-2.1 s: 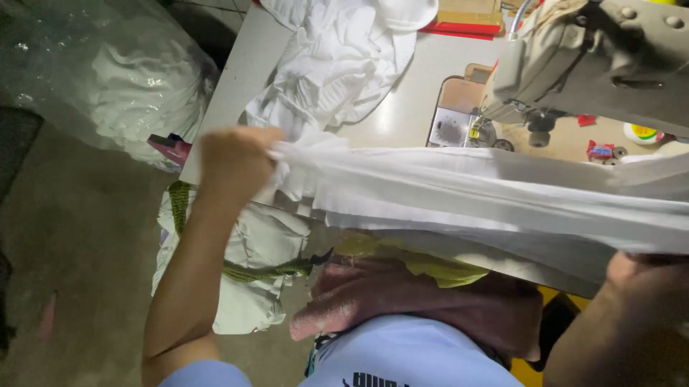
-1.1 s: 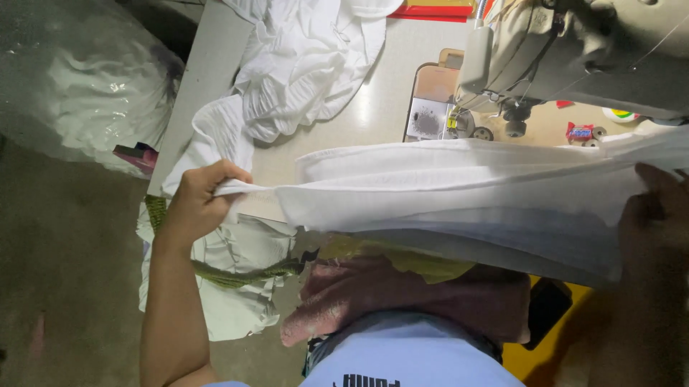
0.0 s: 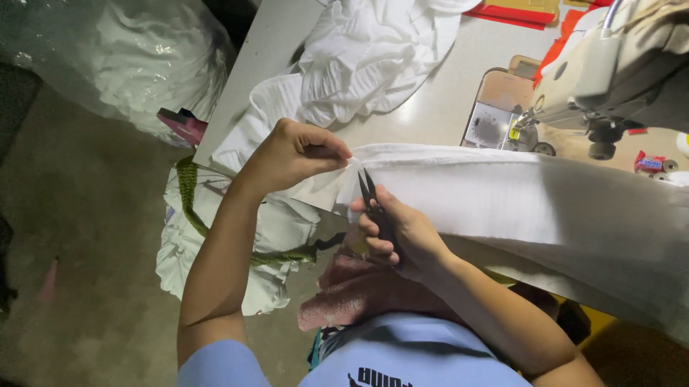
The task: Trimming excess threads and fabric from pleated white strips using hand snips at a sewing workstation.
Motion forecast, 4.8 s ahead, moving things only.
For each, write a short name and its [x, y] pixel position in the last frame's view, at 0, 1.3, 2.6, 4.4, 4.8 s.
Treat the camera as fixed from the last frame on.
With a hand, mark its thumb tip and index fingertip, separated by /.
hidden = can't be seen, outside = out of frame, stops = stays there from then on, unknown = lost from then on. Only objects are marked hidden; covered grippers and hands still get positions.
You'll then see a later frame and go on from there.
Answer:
black thread snips: [376, 213] hidden [393, 214] outside [429, 246]
white pleated fabric strip: [264, 118] [523, 220] [526, 202] hidden hidden
white pleated fabric strip: hidden [313, 116] [283, 111] [516, 204] [525, 199]
left hand: [344, 166]/[351, 158] [360, 214]/[344, 221] [361, 173]/[362, 169] [349, 171]/[351, 168] [362, 177]/[362, 174]
right hand: [380, 184]/[353, 207] outside [396, 189]/[371, 209] [680, 219]/outside [439, 221]/[405, 247]

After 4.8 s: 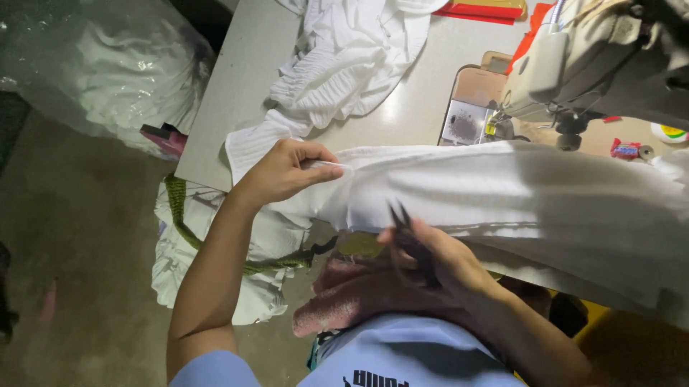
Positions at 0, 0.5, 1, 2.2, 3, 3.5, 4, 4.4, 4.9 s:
black thread snips: [410, 241] [378, 210] outside [645, 241] [362, 210] [589, 234] outside [546, 199] [357, 210]
white pleated fabric strip: [258, 140] [256, 142] [509, 210] [495, 191] [489, 196] hidden hidden hidden hidden
white pleated fabric strip: hidden hidden hidden [282, 104] [257, 128] [459, 206] [500, 191] [498, 191] [490, 191]
left hand: [339, 176]/[339, 172] [339, 188]/[342, 184] [335, 227]/[327, 234] [333, 175]/[332, 162] [328, 182]/[332, 183] [323, 233]/[317, 222] [334, 163]/[328, 170] [328, 171]/[329, 159] [320, 174]/[322, 185]
right hand: [418, 216]/[387, 243] [379, 193]/[362, 212] [676, 182]/outside [635, 236]/[625, 225] [365, 189]/[344, 214] [548, 213]/[550, 219] [688, 182]/outside [465, 199]/[458, 195] [353, 188]/[341, 211]

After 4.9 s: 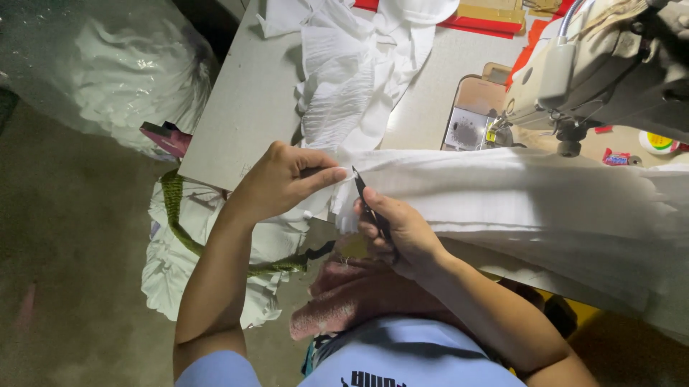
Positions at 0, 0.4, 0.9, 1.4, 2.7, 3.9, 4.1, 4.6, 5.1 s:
black thread snips: [371, 209] [374, 221] [685, 177] outside [475, 218] [660, 214] [589, 203] [568, 253] [365, 215]
white pleated fabric strip: [506, 190] [513, 202] [513, 202] hidden hidden hidden hidden hidden hidden
white pleated fabric strip: [334, 134] [335, 139] [471, 162] [490, 233] [597, 221] hidden hidden hidden hidden
white pleated fabric strip: hidden hidden hidden hidden [355, 124] [489, 202] [475, 196] [502, 191] [495, 185]
white pleated fabric strip: hidden hidden hidden hidden hidden hidden hidden [304, 103] [288, 111]
left hand: [340, 171]/[340, 182] [357, 169]/[348, 203] [281, 229]/[294, 235] [310, 193]/[309, 189] [435, 190]/[425, 186] [358, 160]/[351, 156] [342, 161]/[337, 157] [333, 161]/[332, 167] [326, 179]/[329, 182]
right hand: [368, 187]/[355, 210] [349, 218]/[345, 184] [643, 135]/[660, 131] [675, 267]/[680, 242] [439, 242]/[476, 221] [663, 234]/[682, 193] [595, 216]/[596, 181] [560, 243]/[534, 222] [370, 191]/[342, 219]

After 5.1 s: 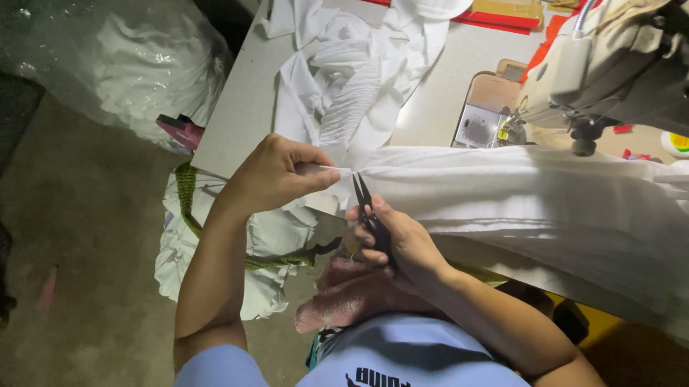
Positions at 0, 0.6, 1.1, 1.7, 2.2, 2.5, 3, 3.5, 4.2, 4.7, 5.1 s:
black thread snips: [370, 215] [377, 214] [675, 234] outside outside outside [594, 208] [389, 212] [433, 209] [643, 257] outside
white pleated fabric strip: [296, 108] [296, 107] [493, 218] [515, 200] [518, 206] [518, 200] [500, 200] [521, 192] [557, 201] hidden hidden
white pleated fabric strip: hidden hidden [300, 96] [308, 96] [335, 97] [315, 92] [304, 93] [298, 101] [312, 131] [522, 230] [499, 236]
left hand: [332, 178]/[335, 180] [335, 181]/[337, 187] [318, 224]/[300, 218] [340, 179]/[337, 178] [345, 193]/[342, 211] [363, 156]/[360, 168] [353, 159]/[356, 163] [356, 158]/[356, 168] [368, 240]/[363, 232] [284, 142]/[300, 127] [324, 192]/[328, 187]
right hand: [376, 191]/[347, 218] [382, 192]/[359, 221] [679, 217]/[684, 193] outside outside outside [605, 222]/[610, 202] [399, 189]/[371, 215] [391, 234]/[391, 234] outside outside

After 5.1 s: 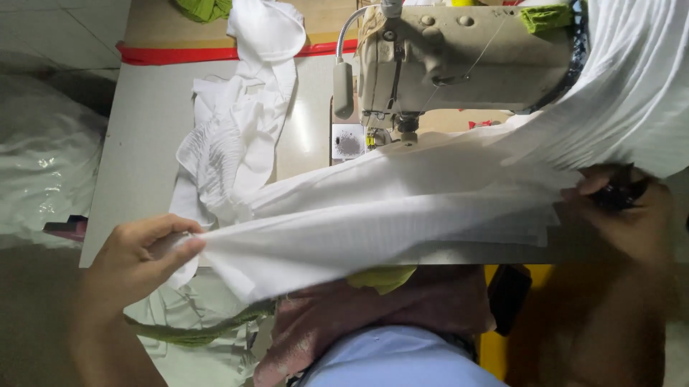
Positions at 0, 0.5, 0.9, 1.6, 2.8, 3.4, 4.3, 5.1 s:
black thread snips: [616, 195] [528, 209] [468, 246] [646, 202] [563, 229] [519, 149] [252, 257] [265, 244]
white pleated fabric strip: [377, 231] [373, 222] [352, 227] [392, 244] [372, 222] [391, 197] [365, 193] [367, 194]
white pleated fabric strip: hidden hidden hidden [195, 209] [188, 213] [187, 180] [158, 195] [153, 201]
left hand: [199, 247]/[206, 241] [230, 236]/[224, 231] [217, 221]/[214, 213] [173, 270]/[156, 275] [196, 273]/[187, 267] [232, 204]/[227, 208] [205, 228]/[209, 224] [206, 236]/[212, 235]
right hand: [568, 195]/[588, 192] [511, 202]/[517, 189] [480, 232]/[456, 216] [590, 222]/[595, 204] [534, 221]/[534, 219] [525, 162]/[527, 136] [242, 231]/[233, 265] [259, 222]/[248, 244]

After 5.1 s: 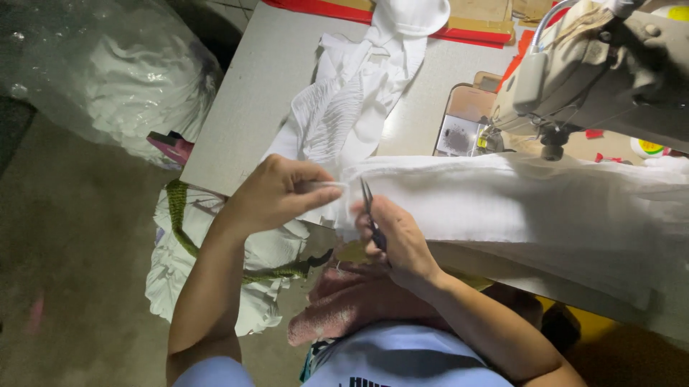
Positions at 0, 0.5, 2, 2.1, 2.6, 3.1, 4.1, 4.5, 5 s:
black thread snips: [372, 218] outside [365, 225] [364, 217] [619, 258] [678, 213] [364, 212] [402, 201] hidden
white pleated fabric strip: [285, 145] [499, 250] [495, 196] [497, 196] [499, 192] hidden hidden hidden hidden
white pleated fabric strip: hidden [344, 119] [315, 116] [319, 111] [464, 238] [494, 210] [496, 196] stops
white pleated fabric strip: hidden hidden hidden hidden [351, 130] [335, 123] [319, 153] [338, 166] [446, 237]
left hand: [336, 194]/[337, 195] [329, 250]/[332, 256] [338, 189]/[342, 187] [343, 195]/[348, 194] [360, 245]/[363, 241] [331, 182]/[317, 180] [331, 183]/[334, 183] [360, 195]/[363, 198] [239, 252]/[235, 254]
right hand: [375, 195]/[354, 213] outside [363, 199]/[345, 227] [364, 192]/[347, 223] [547, 236]/[555, 236] [654, 237]/[674, 225] [362, 185]/[345, 220] [376, 215]/[375, 187] [687, 275]/[686, 275]

